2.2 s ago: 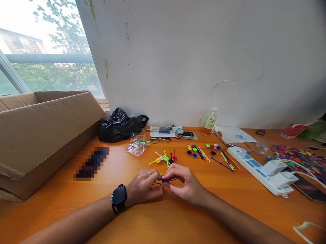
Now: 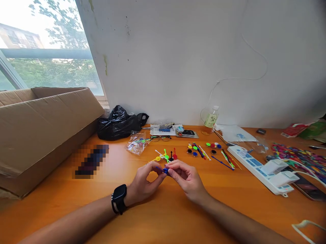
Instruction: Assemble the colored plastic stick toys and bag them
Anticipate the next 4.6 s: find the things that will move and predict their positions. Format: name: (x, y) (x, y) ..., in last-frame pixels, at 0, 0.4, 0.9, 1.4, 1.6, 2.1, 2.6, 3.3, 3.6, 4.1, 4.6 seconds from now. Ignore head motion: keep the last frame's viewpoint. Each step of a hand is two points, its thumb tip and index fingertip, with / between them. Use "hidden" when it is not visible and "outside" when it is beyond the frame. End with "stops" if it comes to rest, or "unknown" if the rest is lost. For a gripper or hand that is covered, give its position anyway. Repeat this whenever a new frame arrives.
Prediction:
blue plastic stick toy: (166, 171) (166, 169) (166, 170) (165, 173) (165, 172) (166, 175) (165, 189) (165, 186) (166, 191) (168, 191) (168, 188)
left hand: (164, 174)/(163, 171) (165, 173)/(166, 171) (167, 171)/(167, 172) (166, 174)/(166, 173) (165, 173)/(165, 173) (164, 174)/(163, 178) (162, 191)/(162, 189) (163, 185)/(165, 183) (163, 190)/(165, 188) (165, 191)/(165, 190) (166, 188)/(166, 185)
right hand: (169, 170)/(167, 171) (170, 172)/(167, 171) (168, 175)/(168, 167) (167, 175)/(164, 174) (168, 176)/(164, 172) (168, 183)/(163, 173) (170, 191)/(165, 190) (171, 191)/(166, 186) (171, 196)/(170, 190) (172, 196)/(172, 188) (171, 191)/(174, 187)

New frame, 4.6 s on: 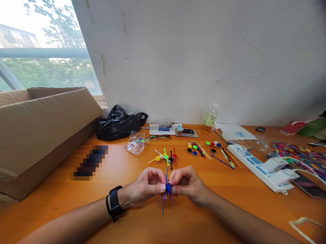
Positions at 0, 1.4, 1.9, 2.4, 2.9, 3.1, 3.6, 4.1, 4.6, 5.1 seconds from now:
blue plastic stick toy: (168, 188) (161, 161) (157, 157) (164, 167) (167, 170) (180, 155) stops
clear plastic bag: (136, 144) (136, 144) (136, 144) (136, 144) (136, 144) (136, 144) (137, 144) (137, 143) (142, 148) (171, 209)
left hand: (166, 189)/(165, 185) (164, 165)/(164, 160) (160, 161)/(158, 159) (166, 171)/(168, 163) (168, 175)/(168, 170) (159, 162)/(157, 156) (138, 144)/(131, 138) (135, 145)/(131, 140) (135, 141)/(138, 140) (162, 193)/(171, 184)
right hand: (171, 192)/(174, 187) (169, 167)/(166, 160) (189, 152)/(195, 179) (168, 171)/(164, 162) (166, 174)/(162, 169) (176, 156)/(176, 157) (179, 153)/(180, 158) (178, 153)/(178, 158) (181, 149)/(183, 143) (172, 187)/(171, 179)

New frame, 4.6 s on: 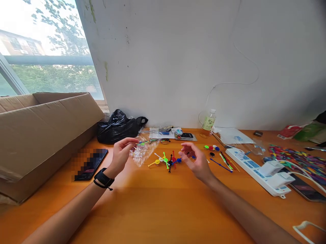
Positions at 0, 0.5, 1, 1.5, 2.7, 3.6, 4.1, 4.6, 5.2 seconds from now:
clear plastic bag: (143, 150) (170, 210) (163, 201) (164, 202) (165, 200) (167, 190) (167, 185) (167, 186) (167, 181)
left hand: (136, 144)/(138, 143) (161, 195)/(170, 187) (168, 231)/(169, 186) (166, 233)/(167, 186) (155, 229)/(159, 190) (184, 219)/(169, 160) (175, 200)/(169, 159) (170, 198)/(174, 160) (166, 188)/(172, 160)
right hand: (180, 152)/(182, 146) (171, 189)/(170, 182) (168, 233)/(162, 195) (173, 213)/(166, 186) (177, 221)/(165, 205) (173, 178)/(171, 164) (173, 173)/(177, 176) (172, 181)/(169, 184) (173, 181)/(167, 183)

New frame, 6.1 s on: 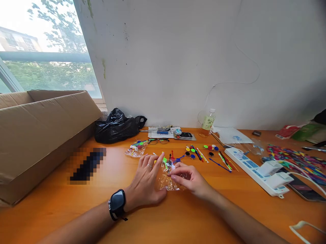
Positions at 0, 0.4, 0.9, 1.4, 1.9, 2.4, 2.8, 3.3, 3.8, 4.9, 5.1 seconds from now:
blue plastic stick toy: (178, 160) (178, 160) (178, 160) (178, 160) (183, 163) (191, 157) (189, 156) (174, 168) (164, 184) (158, 182) (154, 178)
clear plastic bag: (168, 178) (169, 181) (166, 171) (161, 176) (164, 178) (166, 170) (166, 168) (167, 174) (166, 180) (169, 176) (164, 171)
left hand: (164, 186)/(167, 155) (170, 190)/(170, 157) (162, 177)/(161, 153) (166, 183)/(159, 153) (166, 185)/(161, 156) (166, 180)/(160, 153) (163, 176)/(161, 154) (163, 177)/(162, 154) (166, 182)/(167, 157) (164, 180)/(165, 156) (161, 173)/(159, 151)
right hand: (171, 176)/(168, 178) (168, 192)/(171, 184) (182, 167)/(177, 161) (181, 165)/(176, 157) (184, 163)/(183, 162) (188, 157)/(189, 152) (190, 155)/(191, 152) (179, 170)/(177, 169) (173, 182)/(168, 182) (185, 169)/(182, 167) (183, 159)/(181, 158)

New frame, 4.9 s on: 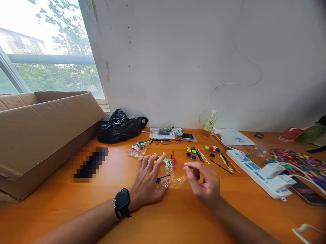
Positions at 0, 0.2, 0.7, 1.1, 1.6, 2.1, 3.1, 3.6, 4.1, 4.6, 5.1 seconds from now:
blue plastic stick toy: (158, 180) (154, 176) (146, 171) (145, 168) (147, 168) (150, 170) hidden hidden hidden (148, 172) (150, 177)
clear plastic bag: (169, 176) (165, 171) (158, 166) (154, 163) (156, 163) (158, 167) (162, 173) (162, 176) (162, 180) (158, 166) (160, 172)
red plastic stick toy: (174, 160) (174, 160) (174, 160) (184, 147) (180, 152) (168, 162) (159, 169) (159, 173) (154, 172) (149, 171) (152, 176)
left hand: (165, 180)/(166, 156) (161, 173)/(160, 151) (156, 168)/(153, 150) (156, 163)/(152, 146) (157, 164)/(154, 148) (158, 169)/(160, 151) (161, 176)/(165, 156) (161, 178)/(168, 158) (160, 183)/(169, 161) (155, 168)/(155, 150) (159, 174)/(157, 157)
right hand: (186, 169)/(183, 167) (183, 159)/(181, 158) (176, 158)/(175, 158) (185, 148)/(182, 148) (186, 162)/(179, 157) (175, 165)/(171, 164) (171, 172)/(166, 174) (166, 172)/(167, 173) (167, 177)/(165, 179) (176, 158)/(175, 159) (172, 163)/(173, 167)

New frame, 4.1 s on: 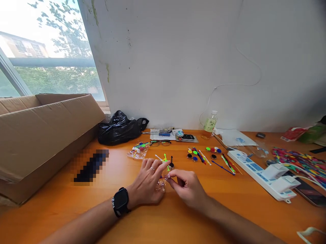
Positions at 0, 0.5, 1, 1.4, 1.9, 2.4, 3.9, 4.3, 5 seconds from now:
clear plastic bag: (163, 182) (159, 168) (162, 174) (159, 168) (160, 167) (160, 168) (162, 174) (164, 180) (164, 181)
black plastic stick toy: (172, 165) (172, 165) (174, 168) (180, 161) (182, 159) (184, 156) (166, 168) (163, 175) (159, 179)
left hand: (162, 185)/(170, 163) (157, 170)/(156, 152) (161, 176)/(158, 159) (159, 170)/(154, 154) (159, 170)/(154, 155) (158, 170)/(155, 155) (161, 177)/(164, 159) (164, 184)/(170, 166) (165, 184)/(169, 168)
right hand: (169, 180)/(167, 181) (177, 160)/(176, 160) (173, 165)/(174, 169) (179, 154)/(178, 156) (175, 159)/(177, 156) (180, 153)/(181, 153) (171, 168)/(172, 170) (172, 174)/(167, 175) (169, 173)/(167, 172)

